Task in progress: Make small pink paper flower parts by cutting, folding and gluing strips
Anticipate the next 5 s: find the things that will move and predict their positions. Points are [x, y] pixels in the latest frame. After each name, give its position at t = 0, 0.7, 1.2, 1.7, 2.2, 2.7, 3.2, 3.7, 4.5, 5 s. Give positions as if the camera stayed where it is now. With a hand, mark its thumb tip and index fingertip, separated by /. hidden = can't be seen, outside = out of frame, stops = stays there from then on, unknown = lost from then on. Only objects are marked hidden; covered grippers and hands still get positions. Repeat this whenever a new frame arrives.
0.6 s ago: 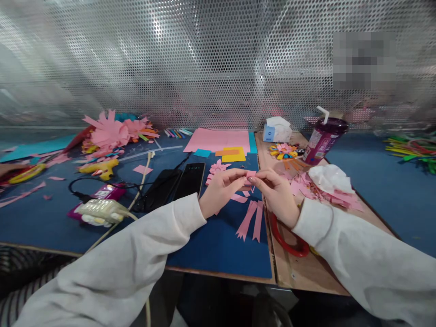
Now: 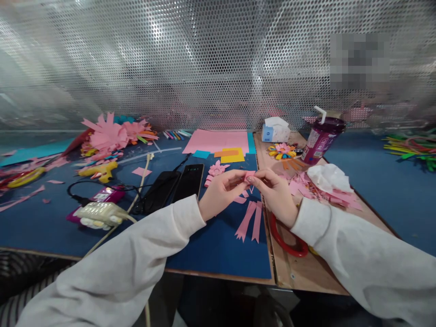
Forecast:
left hand: [251, 186]/[253, 176] [251, 184]/[252, 177] [252, 188]/[254, 178] [251, 188]/[256, 178] [252, 187]/[255, 178] [249, 184]/[255, 178] [240, 183]/[252, 178] [235, 184]/[248, 179] [240, 188]/[251, 182] [241, 189]/[253, 182]
right hand: [249, 179]/[250, 182] [253, 176]/[255, 171] [254, 179]/[257, 178] [254, 179]/[258, 181] [254, 180]/[257, 181] [259, 181]/[260, 172] [260, 180]/[263, 184] [259, 181]/[256, 183] [252, 193]/[255, 191] [253, 193]/[256, 192]

